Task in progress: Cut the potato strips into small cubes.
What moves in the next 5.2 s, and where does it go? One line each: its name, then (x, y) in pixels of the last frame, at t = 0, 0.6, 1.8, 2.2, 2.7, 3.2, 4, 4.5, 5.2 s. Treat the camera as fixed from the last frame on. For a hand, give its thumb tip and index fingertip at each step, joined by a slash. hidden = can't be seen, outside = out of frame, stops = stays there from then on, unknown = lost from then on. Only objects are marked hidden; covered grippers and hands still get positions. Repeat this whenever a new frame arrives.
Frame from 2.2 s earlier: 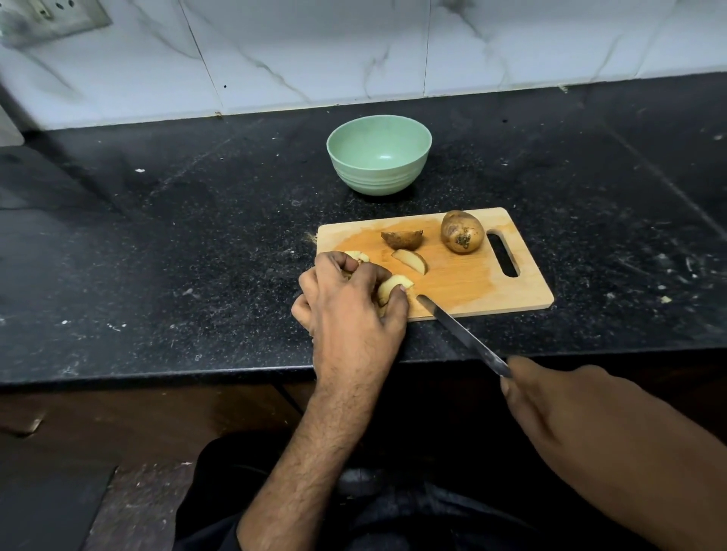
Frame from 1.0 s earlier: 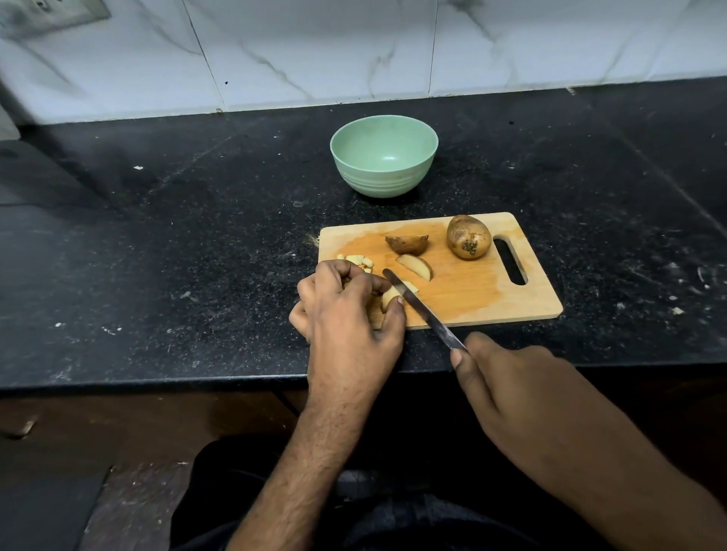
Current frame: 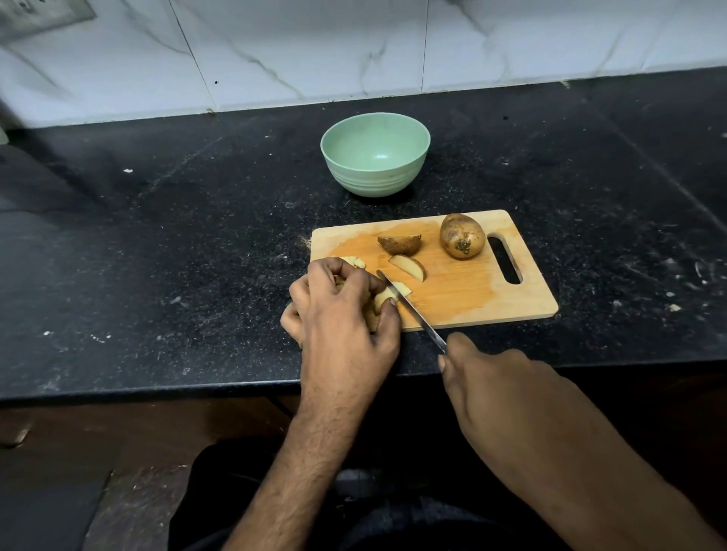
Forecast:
steel kitchen knife: (420, 319) (462, 355) (458, 361) (419, 336) (417, 335) (467, 330) (421, 307) (423, 310) (437, 297)
pale potato slice: (391, 295) (392, 294) (392, 294) (394, 293) (393, 292) (393, 293) (375, 275) (379, 270) (385, 270)
left hand: (392, 302)/(381, 289) (396, 298)/(377, 288) (387, 301)/(373, 294) (382, 306)/(372, 299) (382, 303)/(374, 301) (388, 301)/(371, 286) (378, 276)/(368, 264) (376, 272)/(359, 245) (395, 280)/(373, 230)
right hand: (435, 345)/(448, 360) (482, 388)/(503, 408) (474, 393)/(495, 408) (438, 359)/(468, 393) (436, 361)/(455, 387) (487, 366)/(506, 398) (428, 324)/(441, 347) (438, 328)/(451, 351) (449, 319)/(460, 340)

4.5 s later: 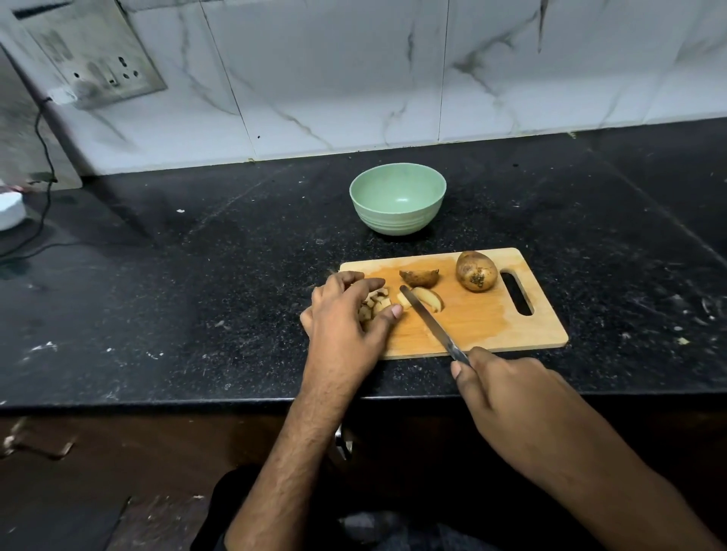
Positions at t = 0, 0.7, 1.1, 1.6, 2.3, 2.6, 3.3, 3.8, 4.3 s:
steel kitchen knife: (441, 335) (454, 324) (490, 324) (487, 332) (492, 340) (493, 344) (487, 347) (475, 350) (475, 349)
long pale potato slice: hidden hidden hidden hidden (433, 304) (422, 334) (427, 330) stops
left hand: (398, 302)/(383, 278) (415, 309)/(395, 264) (455, 300)/(431, 276) (452, 308)/(437, 292) (453, 312)/(439, 285) (443, 345)/(421, 311) (429, 337)/(415, 327) (392, 300)/(392, 300) (431, 331)/(424, 313)
right hand: (454, 352)/(467, 374) (464, 343)/(475, 364) (502, 346)/(514, 367) (502, 352)/(523, 383) (511, 361)/(532, 391) (515, 370)/(541, 403) (509, 376)/(540, 407) (494, 371)/(523, 402) (493, 376)/(523, 407)

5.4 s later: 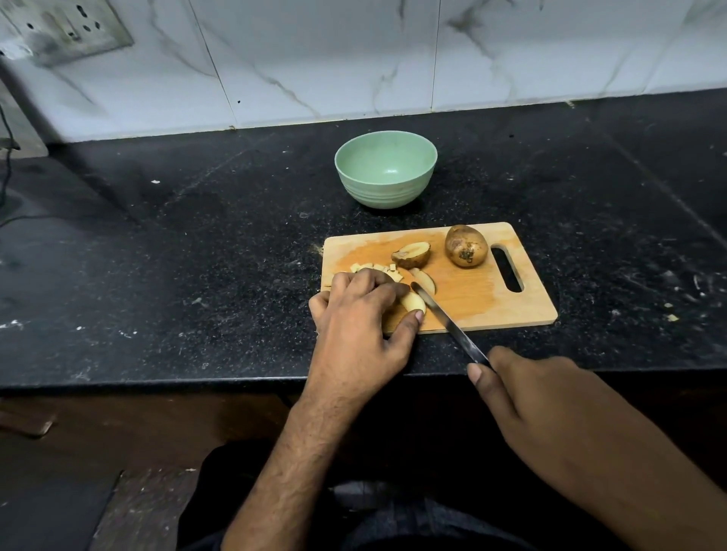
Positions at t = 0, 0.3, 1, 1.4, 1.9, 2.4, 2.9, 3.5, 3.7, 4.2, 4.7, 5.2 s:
steel kitchen knife: (457, 333) (455, 332) (445, 324) (482, 355) (448, 330) (438, 326) (438, 324) (430, 320) (441, 330) (480, 338) (484, 335) (487, 337)
left hand: (423, 309)/(409, 287) (423, 310)/(411, 288) (424, 310)/(412, 291) (424, 309)/(407, 291) (424, 315)/(404, 291) (422, 312)/(405, 292) (421, 311)/(406, 290) (421, 311)/(408, 292) (422, 311)/(410, 292) (425, 309)/(404, 289) (421, 313)/(420, 285) (428, 306)/(427, 288)
right hand: (470, 354)/(499, 386) (469, 354)/(497, 386) (463, 341)/(477, 366) (503, 383)/(523, 412) (466, 347)/(494, 383) (449, 343)/(469, 370) (453, 340)/(466, 361) (448, 340)/(458, 357) (457, 351)/(475, 371) (503, 374)/(514, 399) (511, 364)/(535, 400) (514, 362)/(537, 400)

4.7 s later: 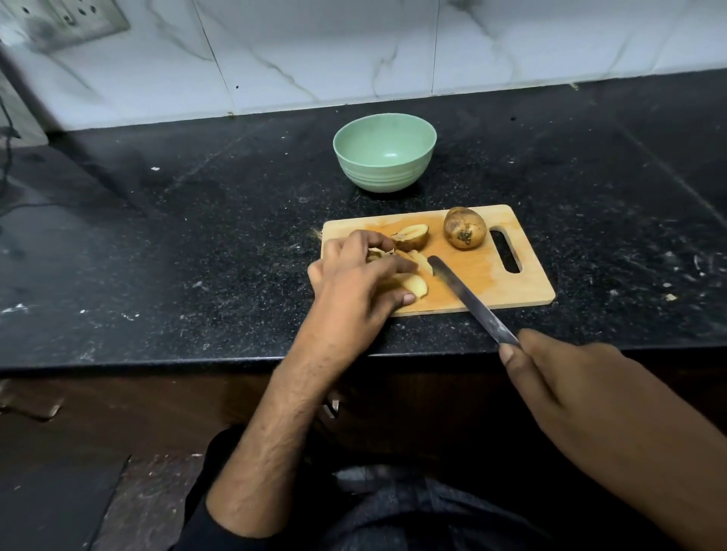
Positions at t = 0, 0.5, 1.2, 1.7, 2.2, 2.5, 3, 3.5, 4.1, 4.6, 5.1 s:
steel kitchen knife: (480, 311) (484, 314) (463, 312) (462, 313) (454, 309) (460, 309) (458, 309) (443, 305) (445, 304) (438, 306) (436, 306)
long pale potato slice: (412, 285) (411, 281) (409, 281) (406, 282) (409, 283) (407, 284) (411, 283) (401, 281) stops
left hand: (419, 293)/(418, 266) (426, 286)/(425, 269) (426, 281)/(419, 263) (399, 259)/(407, 261) (402, 259)/(399, 262) (402, 253)/(400, 252) (413, 258)/(396, 257) (406, 275)/(399, 265) (408, 278)/(397, 264) (406, 273)/(397, 263) (404, 271)/(397, 267)
right hand: (507, 338)/(530, 374) (509, 337)/(533, 375) (481, 332)/(505, 370) (479, 333)/(506, 370) (471, 327)/(492, 360) (479, 326)/(502, 363) (475, 327)/(497, 363) (459, 323)/(477, 347) (462, 320)/(487, 349) (454, 323)/(472, 345) (450, 323)/(464, 340)

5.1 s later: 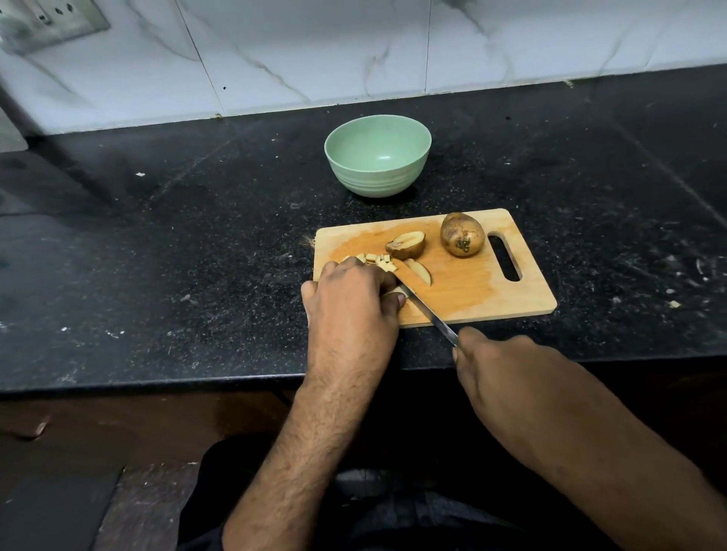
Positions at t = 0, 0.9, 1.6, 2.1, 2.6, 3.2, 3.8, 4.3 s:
steel kitchen knife: (435, 320) (424, 323) (442, 345) (423, 330) (408, 330) (425, 342) (459, 338) (433, 324)
left hand: (400, 282)/(394, 277) (393, 288)/(387, 275) (392, 286)/(385, 282) (385, 296)/(380, 285) (381, 293)/(380, 288) (382, 290)/(382, 288) (407, 298)/(388, 273) (374, 264)/(376, 258)
right hand: (450, 338)/(465, 356) (439, 342)/(454, 367) (457, 375)/(483, 399) (439, 354)/(469, 388) (417, 352)/(433, 372) (436, 376)/(448, 390) (471, 362)/(500, 393) (450, 344)/(477, 378)

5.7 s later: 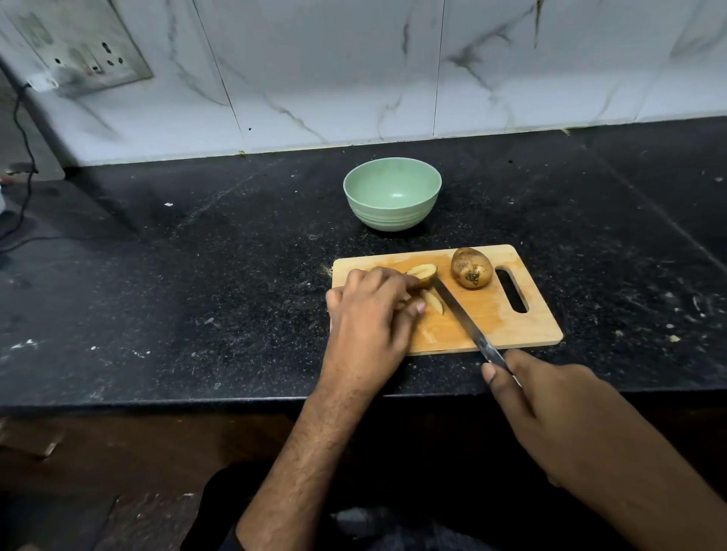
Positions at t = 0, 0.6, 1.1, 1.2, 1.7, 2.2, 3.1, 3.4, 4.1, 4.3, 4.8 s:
steel kitchen knife: (474, 332) (486, 340) (489, 347) (490, 348) (496, 346) (493, 351) (476, 347) (481, 343) (474, 341) (478, 343) (483, 351)
thin potato wedge with skin edge: (432, 301) (436, 308) (446, 325) (447, 324) (447, 311) (446, 323) (441, 318) (445, 314) (450, 319) (453, 321) (444, 321)
left hand: (419, 298)/(418, 282) (445, 308)/(430, 303) (440, 316)/(436, 308) (447, 322)/(439, 306) (455, 317)/(443, 313) (446, 324)/(448, 298) (455, 317)/(438, 298) (458, 315)/(441, 285) (455, 316)/(443, 297) (452, 313)/(444, 298) (452, 320)/(435, 295)
right hand: (493, 354)/(507, 386) (500, 359)/(526, 395) (503, 366)/(530, 402) (504, 368)/(532, 403) (511, 365)/(543, 402) (505, 375)/(533, 409) (484, 366)/(508, 402) (492, 366)/(513, 397) (489, 374)/(498, 384) (487, 375)/(496, 377) (490, 376)/(511, 395)

